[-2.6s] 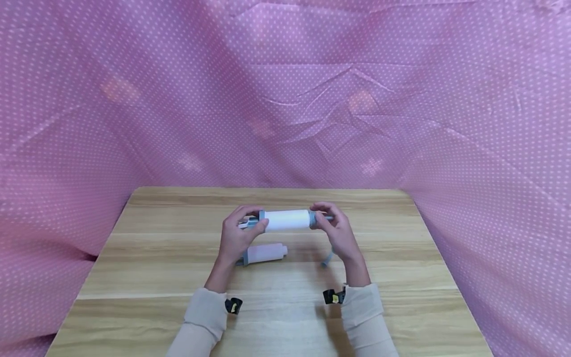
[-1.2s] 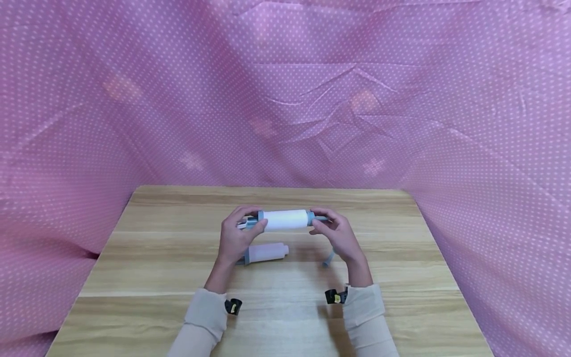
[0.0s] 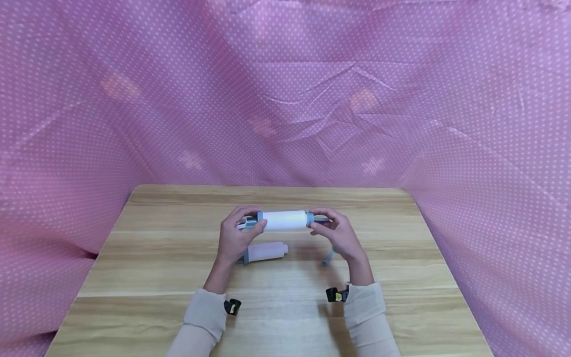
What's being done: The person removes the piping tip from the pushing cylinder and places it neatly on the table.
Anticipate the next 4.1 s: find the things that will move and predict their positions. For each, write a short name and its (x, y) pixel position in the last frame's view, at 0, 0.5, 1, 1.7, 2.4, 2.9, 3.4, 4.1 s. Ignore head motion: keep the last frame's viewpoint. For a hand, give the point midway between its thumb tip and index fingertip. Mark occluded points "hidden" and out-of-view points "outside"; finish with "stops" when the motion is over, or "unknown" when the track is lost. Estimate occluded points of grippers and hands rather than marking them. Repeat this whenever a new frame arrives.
white pushing cylinder: (279, 220) (278, 219) (277, 219) (275, 221) (262, 216) (256, 218) (259, 220) (262, 221)
left hand: (259, 215) (259, 215) (258, 215) (256, 216) (243, 212) (238, 211) (242, 213) (246, 215)

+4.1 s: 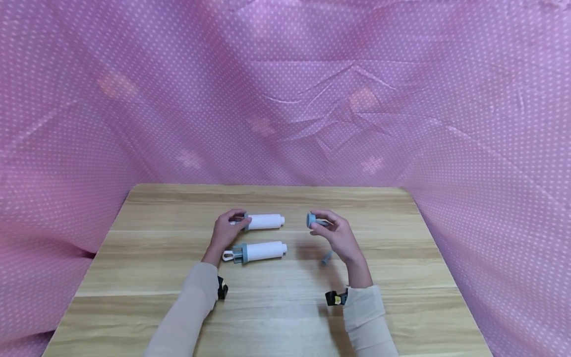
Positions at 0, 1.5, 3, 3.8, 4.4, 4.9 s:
blue piping tip: (322, 222) (319, 221) (299, 228) (293, 227) stops
blue screw ring: (310, 220) (308, 219) (288, 225) stops
left hand: (245, 214) (245, 208) (283, 222) (277, 223) stops
right hand: (307, 219) (304, 218) (284, 225) (293, 229) stops

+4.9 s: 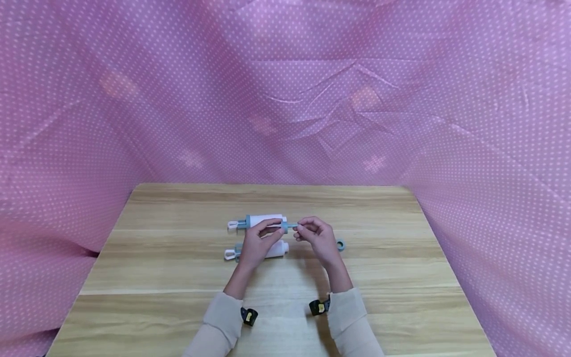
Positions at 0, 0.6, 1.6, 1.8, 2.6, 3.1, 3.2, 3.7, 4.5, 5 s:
blue screw ring: (285, 226) (286, 227) (286, 224) (286, 224) (288, 224) (289, 226) (289, 226) (288, 226) (292, 225) (296, 224)

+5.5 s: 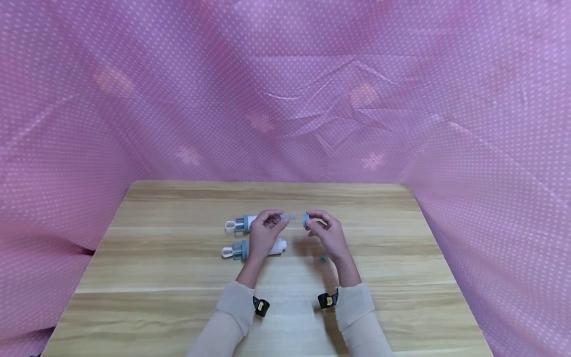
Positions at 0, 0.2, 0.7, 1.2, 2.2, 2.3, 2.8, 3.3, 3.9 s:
blue piping tip: (289, 217) (292, 214) (296, 212) (301, 214) (306, 213) (306, 213) (306, 214) (309, 216) (310, 218)
blue screw ring: (305, 221) (311, 218) (320, 216) (322, 216) (326, 215) (326, 215) (327, 216) (328, 219) (330, 221)
left hand: (281, 215) (283, 213) (289, 211) (294, 212) (298, 211) (298, 212) (298, 212) (301, 213) (303, 215)
right hand: (303, 217) (307, 215) (318, 213) (319, 215) (322, 213) (322, 213) (321, 214) stops

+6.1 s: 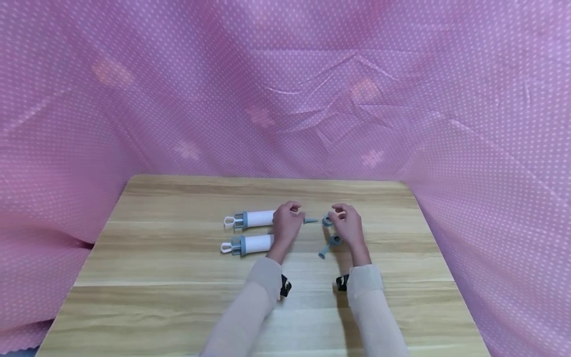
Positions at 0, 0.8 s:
left hand: (299, 208) (261, 203)
right hand: (327, 210) (313, 208)

